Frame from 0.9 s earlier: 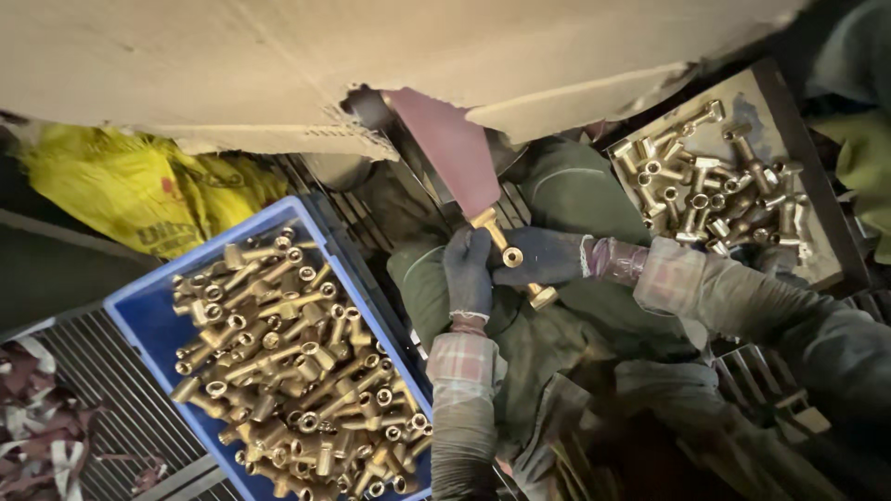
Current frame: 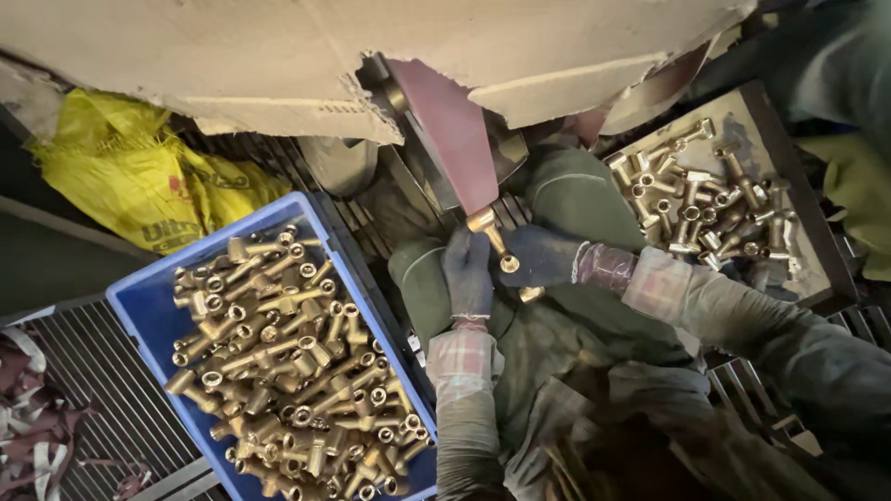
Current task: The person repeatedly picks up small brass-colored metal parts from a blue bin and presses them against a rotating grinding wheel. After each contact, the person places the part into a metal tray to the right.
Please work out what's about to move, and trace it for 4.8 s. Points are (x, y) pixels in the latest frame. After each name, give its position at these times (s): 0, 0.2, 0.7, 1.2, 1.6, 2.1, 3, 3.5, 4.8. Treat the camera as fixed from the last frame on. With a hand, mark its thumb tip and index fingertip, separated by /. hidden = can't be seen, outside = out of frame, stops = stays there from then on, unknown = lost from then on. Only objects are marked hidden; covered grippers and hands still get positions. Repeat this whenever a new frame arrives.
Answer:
long brass fitting: (508, 262) (508, 262) (490, 230) (514, 260) (493, 222) (516, 262) (583, 333) (575, 310) (527, 177)
left hand: (482, 235)/(485, 224) (479, 236)/(482, 226) (469, 218)/(477, 219) (487, 233)/(488, 226) (475, 215)/(483, 221) (487, 236)/(489, 234) (542, 331)/(532, 289) (592, 351)/(561, 310) (493, 217)/(496, 221)
right hand: (500, 277)/(512, 266) (499, 277)/(503, 265) (483, 253)/(486, 251) (504, 276)/(509, 262) (486, 241)/(475, 240) (503, 282)/(505, 270) (588, 362)/(566, 349) (574, 315)/(531, 318) (511, 187)/(505, 191)

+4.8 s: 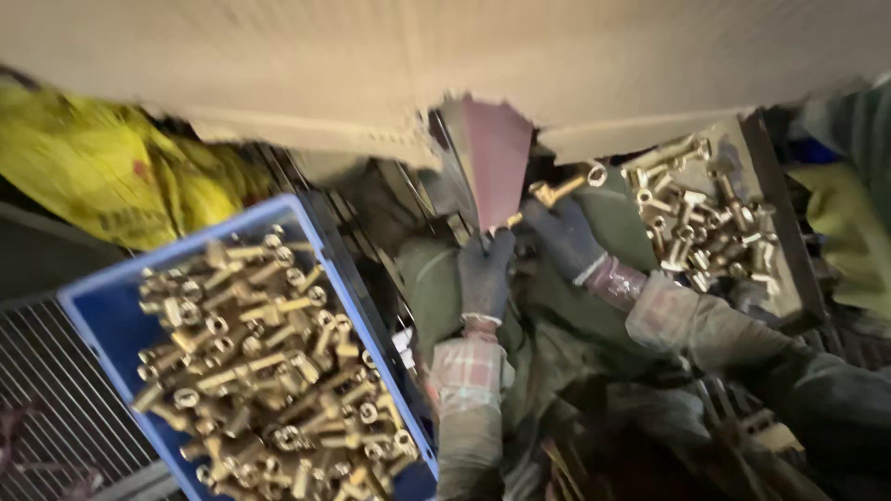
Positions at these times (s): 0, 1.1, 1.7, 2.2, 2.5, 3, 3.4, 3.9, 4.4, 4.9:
long brass fitting: (542, 199) (612, 298) (541, 201) (536, 198) (531, 186) (608, 283) (539, 196) (579, 234) hidden hidden
left hand: (504, 237)/(506, 241) (556, 333)/(560, 335) (502, 237)/(507, 241) (501, 235)/(505, 244) (500, 224)/(504, 242) (551, 323)/(534, 285) (508, 243)/(512, 246) (522, 285)/(519, 272) (572, 309)/(562, 284) (385, 366)/(369, 367)
right hand: (526, 209)/(517, 211) (617, 312)/(586, 301) (525, 209)/(523, 216) (519, 203)/(518, 205) (513, 192)/(518, 186) (591, 313)/(570, 284) (527, 208)/(519, 204) (605, 229)/(587, 226) (680, 262)/(669, 255) (604, 238)/(611, 225)

